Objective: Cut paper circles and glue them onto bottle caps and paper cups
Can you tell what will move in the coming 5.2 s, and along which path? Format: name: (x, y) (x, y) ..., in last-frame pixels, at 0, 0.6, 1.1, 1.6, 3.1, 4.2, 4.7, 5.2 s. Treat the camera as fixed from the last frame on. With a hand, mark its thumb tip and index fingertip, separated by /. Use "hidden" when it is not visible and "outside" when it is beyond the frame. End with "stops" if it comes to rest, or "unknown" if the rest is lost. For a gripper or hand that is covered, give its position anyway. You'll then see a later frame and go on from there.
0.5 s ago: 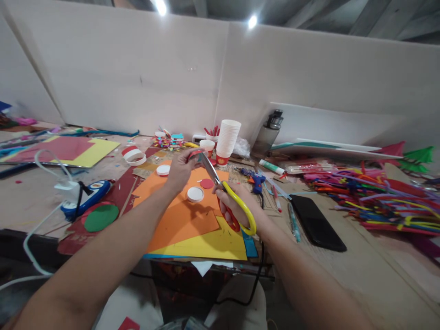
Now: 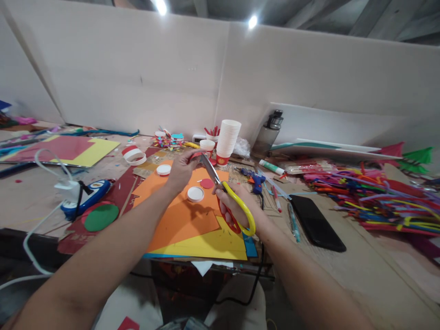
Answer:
scissors with yellow and red handles: (224, 194) (225, 194) (227, 191) (229, 186) (226, 188) (231, 189) (240, 192) (249, 197)
paper cup base with teal lining: (194, 156) (194, 156) (193, 159) (194, 161) stops
left hand: (204, 157)/(207, 151) (204, 158)/(206, 152) (200, 156)/(197, 155) (202, 157)/(199, 157) (201, 157)/(201, 164) (203, 162)/(200, 161) (200, 165)/(198, 160) (200, 166)/(198, 159)
right hand: (216, 192)/(216, 197) (215, 191)/(213, 195) (217, 189)/(218, 193) (228, 188)/(224, 178) (231, 191)/(225, 178) (234, 193)/(236, 186) (218, 185)/(219, 180) (209, 184)/(209, 177)

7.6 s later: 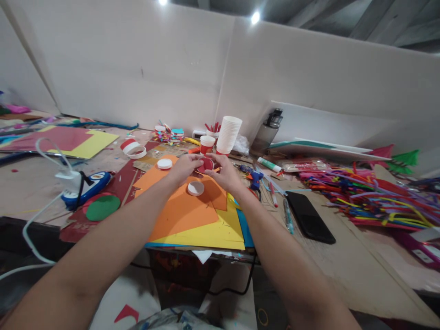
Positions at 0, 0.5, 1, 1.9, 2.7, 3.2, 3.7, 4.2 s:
paper cup base with teal lining: (206, 164) (204, 164) (195, 160) (208, 159) (209, 159) (209, 159) (210, 159) (201, 157)
red paper circle: (208, 164) (206, 164) (196, 160) hidden hidden hidden hidden hidden
white paper cup base: (196, 188) (196, 188) (196, 186) (211, 158) (212, 159) (212, 159) (213, 159) (201, 153)
left hand: (206, 162)/(208, 160) (203, 163)/(206, 159) (195, 158)/(194, 157) (208, 161)/(215, 149) (207, 162)/(215, 150) (208, 162)/(215, 153) (214, 163)/(218, 154) (199, 157)/(206, 151)
right hand: (205, 171)/(205, 155) (205, 171)/(206, 155) (198, 190)/(194, 178) (210, 165)/(215, 151) (211, 167)/(213, 153) (213, 168)/(211, 155) (212, 166)/(212, 155) (208, 164)/(215, 145)

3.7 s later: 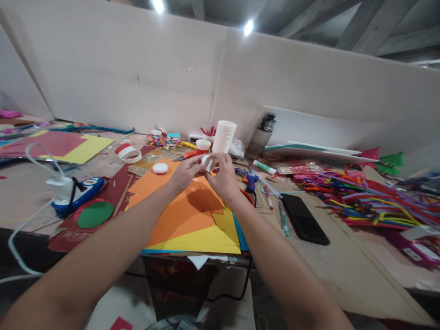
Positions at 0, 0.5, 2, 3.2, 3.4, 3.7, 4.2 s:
white paper cup base: (208, 163) (196, 157) (204, 162) (201, 162) (204, 161) (209, 159) (206, 157)
left hand: (209, 166)/(213, 158) (194, 161)/(201, 154) (206, 165)/(206, 162) (208, 169)/(206, 157) (209, 166)/(208, 156) (207, 165)/(211, 154) (202, 161)/(207, 152)
right hand: (207, 170)/(207, 159) (203, 168)/(210, 149) (204, 172)/(205, 154) (203, 169)/(203, 153) (206, 165)/(206, 155) (210, 161)/(211, 153) (203, 164)/(207, 149)

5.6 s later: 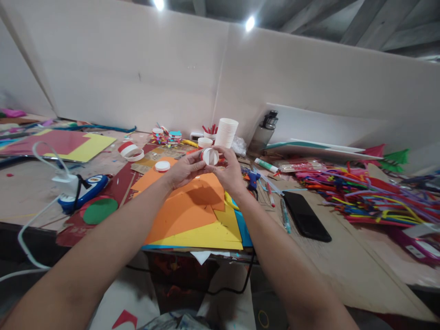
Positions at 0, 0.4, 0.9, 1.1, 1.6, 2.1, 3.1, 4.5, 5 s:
paper cup base with teal lining: (208, 157) (207, 160) (203, 167) (203, 168) (203, 170) (200, 168) (201, 165) (211, 162) (212, 163)
white paper cup base: (211, 157) (210, 160) (206, 166) (206, 167) (206, 169) (200, 165) (202, 162) (214, 162) (213, 162)
red and clear pen: (269, 192) (269, 192) (269, 192) (269, 192) (269, 192) (269, 192) (275, 176) (235, 163) (235, 166)
left hand: (208, 163)/(213, 151) (212, 162)/(214, 156) (209, 168)/(210, 163) (207, 170)/(209, 165) (208, 171)/(211, 167) (202, 163)/(203, 161) (204, 163)/(207, 157) (209, 162)/(214, 152) (212, 158)/(217, 158)
right hand: (206, 165)/(211, 148) (209, 167)/(210, 152) (204, 175)/(205, 158) (204, 176)/(205, 161) (205, 177)/(205, 163) (214, 166)/(214, 164) (262, 187)/(268, 184) (224, 160)/(224, 155) (229, 159)/(222, 156)

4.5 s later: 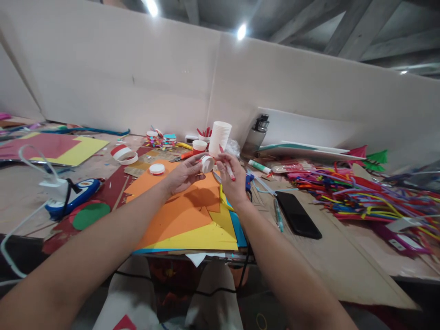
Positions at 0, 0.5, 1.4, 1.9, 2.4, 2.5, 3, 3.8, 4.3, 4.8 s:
red and clear pen: (228, 164) (228, 166) (239, 169) (241, 168) (240, 169) (241, 169) (240, 169) (235, 171) (232, 172) (240, 173)
left hand: (203, 163)/(208, 154) (206, 160)/(211, 160) (208, 166)/(211, 160) (209, 168)/(212, 160) (208, 168)/(213, 159) (208, 168)/(212, 159) (209, 169)/(213, 160) (209, 170)/(214, 164) (210, 171)/(214, 165) (207, 165)/(209, 158)
right hand: (218, 162)/(218, 157) (223, 161)/(216, 158) (221, 161)/(218, 163) (222, 160)/(217, 163) (222, 160)/(219, 163) (222, 160)/(218, 163) (222, 161)/(218, 166) (216, 164)/(214, 168) (214, 166)/(213, 170) (229, 157)/(225, 155)

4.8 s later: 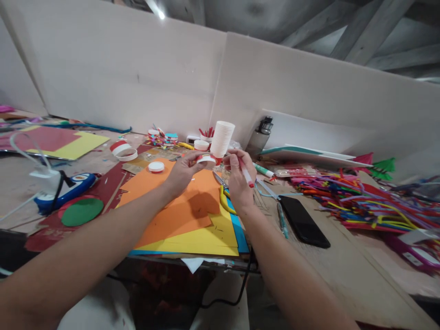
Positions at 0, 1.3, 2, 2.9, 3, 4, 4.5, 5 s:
red and clear pen: (244, 171) (245, 177) (239, 176) (240, 176) (240, 176) (240, 177) (236, 178) (235, 179)
left hand: (209, 162)/(211, 156) (208, 169)/(206, 161) (205, 166)/(206, 159) (203, 167)/(208, 160) stops
right hand: (232, 154)/(228, 153) (233, 157)/(226, 150) (224, 160)/(220, 165) (225, 160)/(220, 169) (226, 160)/(220, 169) (226, 160)/(221, 169) (221, 162)/(217, 168) (221, 163)/(217, 171)

